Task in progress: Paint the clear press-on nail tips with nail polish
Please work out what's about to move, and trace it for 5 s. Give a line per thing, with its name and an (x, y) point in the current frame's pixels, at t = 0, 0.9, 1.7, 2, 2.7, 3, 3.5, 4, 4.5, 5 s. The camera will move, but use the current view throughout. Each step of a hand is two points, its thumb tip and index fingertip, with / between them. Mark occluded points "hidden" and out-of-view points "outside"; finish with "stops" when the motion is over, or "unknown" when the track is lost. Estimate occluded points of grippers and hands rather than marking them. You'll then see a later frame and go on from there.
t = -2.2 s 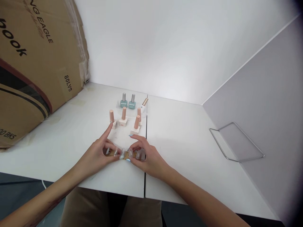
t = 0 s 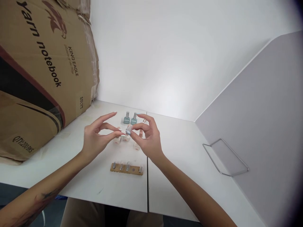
clear nail tip on small metal stand: (129, 130) (114, 122) (117, 126) (119, 127) (125, 133) (125, 134) stops
peach nail polish brush cap: (118, 132) (118, 132) (126, 139) (133, 129) (141, 125) (139, 128) (141, 126) stops
left hand: (124, 129)/(117, 113) (115, 122)/(115, 121) (120, 126)/(117, 123) (122, 127)/(119, 128) (124, 133)/(126, 132) (125, 134)/(127, 133) (124, 134)/(126, 133) stops
right hand: (130, 131)/(136, 118) (119, 127)/(118, 123) (127, 133)/(123, 134) (134, 125)/(129, 124) (140, 121)/(142, 115) (140, 124)/(139, 118) (141, 121)/(143, 115) stops

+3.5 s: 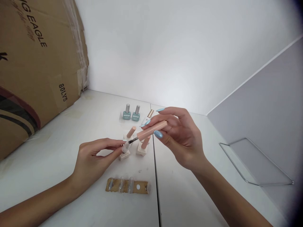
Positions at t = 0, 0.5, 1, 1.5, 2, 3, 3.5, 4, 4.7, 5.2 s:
peach nail polish brush cap: (151, 131) (148, 130) (149, 131) (152, 129) (166, 122) hidden hidden hidden hidden hidden
right hand: (157, 129)/(162, 115) (153, 129)/(157, 114) (154, 131)/(158, 115) (158, 131)/(161, 114) (169, 123)/(183, 101) unknown

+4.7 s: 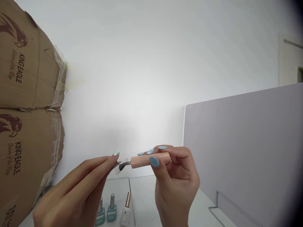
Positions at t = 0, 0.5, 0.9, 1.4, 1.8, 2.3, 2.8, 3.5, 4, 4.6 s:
peach nail polish brush cap: (149, 160) (147, 162) (153, 159) (151, 156) (148, 164) (160, 155) (154, 155) (158, 154) (155, 160) (153, 163)
left hand: (108, 171)/(115, 160) (103, 170)/(114, 159) (102, 173)/(112, 160) (106, 178)/(112, 164) (107, 167)/(109, 161) (112, 165)/(111, 161) (116, 163)/(114, 163) (118, 162)/(115, 163) (119, 164)/(119, 163) (119, 163)/(119, 161)
right hand: (148, 154)/(162, 155) (146, 156)/(159, 155) (156, 148)/(165, 153) (154, 146)/(165, 154) (152, 156)/(163, 157) (164, 146)/(170, 152) (159, 146)/(168, 152) (162, 145)/(173, 152) (156, 151)/(167, 155) (151, 155)/(163, 156)

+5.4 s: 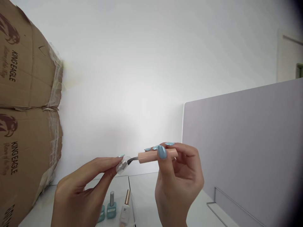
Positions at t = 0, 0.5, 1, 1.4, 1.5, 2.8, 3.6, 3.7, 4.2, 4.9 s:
clear nail tip on small metal stand: (123, 165) (124, 164) (124, 163) (124, 165) (124, 165) (127, 163) stops
peach nail polish brush cap: (156, 156) (153, 160) (155, 162) (158, 152) (159, 155) (161, 157) (157, 161) (154, 160) (159, 158) (158, 159)
left hand: (117, 162)/(117, 161) (117, 163)/(119, 161) (113, 162)/(118, 161) (111, 166)/(117, 165) (111, 164)/(117, 164) (113, 164)/(120, 163) (119, 163)/(122, 162) (120, 165)/(124, 165) (121, 164)/(121, 164) (120, 162)/(123, 162)
right hand: (159, 144)/(169, 150) (153, 148)/(164, 151) (157, 150)/(167, 153) (162, 140)/(172, 149) (162, 142)/(171, 148) (164, 144)/(172, 150) (163, 149)/(169, 151) (159, 147)/(167, 148) (165, 146)/(171, 147) (165, 148)/(171, 149)

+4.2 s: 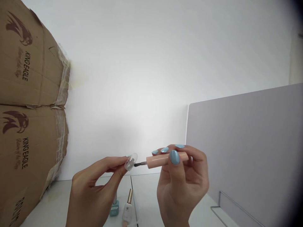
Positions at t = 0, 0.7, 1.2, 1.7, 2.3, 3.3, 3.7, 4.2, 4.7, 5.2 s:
peach nail polish brush cap: (165, 160) (164, 161) (169, 157) (164, 153) (163, 156) (168, 160) (163, 153) (161, 160) (169, 161) (167, 154)
left hand: (127, 164)/(127, 163) (127, 162)/(129, 161) (124, 164)/(128, 162) (121, 164)/(128, 166) (123, 162)/(129, 164) (127, 162)/(129, 163) (127, 165)/(130, 168) (126, 162)/(128, 162) (120, 161)/(128, 162) (119, 165)/(130, 164)
right hand: (171, 149)/(177, 150) (171, 150)/(177, 151) (176, 145)/(181, 148) (170, 143)/(178, 148) (166, 145)/(178, 149) (176, 149)/(179, 151) (169, 144)/(175, 148) (169, 149)/(176, 150) (175, 150)/(181, 153) (172, 144)/(183, 149)

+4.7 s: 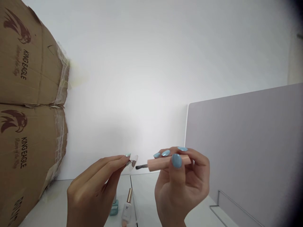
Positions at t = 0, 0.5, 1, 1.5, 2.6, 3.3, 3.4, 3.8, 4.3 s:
clear nail tip on small metal stand: (133, 163) (134, 164) (135, 164) (134, 162) (125, 162) (132, 160) (133, 162) (133, 165) (135, 165)
peach nail polish brush cap: (167, 163) (165, 155) (162, 156) (162, 163) (165, 158) (159, 160) (162, 157) (166, 153) (164, 155)
left hand: (118, 161)/(126, 162) (117, 166)/(128, 165) (117, 167)/(130, 164) (121, 163)/(128, 165) (121, 161)/(126, 150) (126, 161)/(129, 161) (125, 163)/(131, 162) (123, 165)/(130, 166) (125, 166)/(132, 166)
right hand: (174, 151)/(180, 154) (171, 145)/(182, 150) (166, 146)/(176, 151) (169, 150)/(174, 152) (179, 148)/(179, 148) (168, 151)/(175, 149) (169, 148)/(175, 147) (176, 144)/(179, 146) (171, 145)/(177, 148)

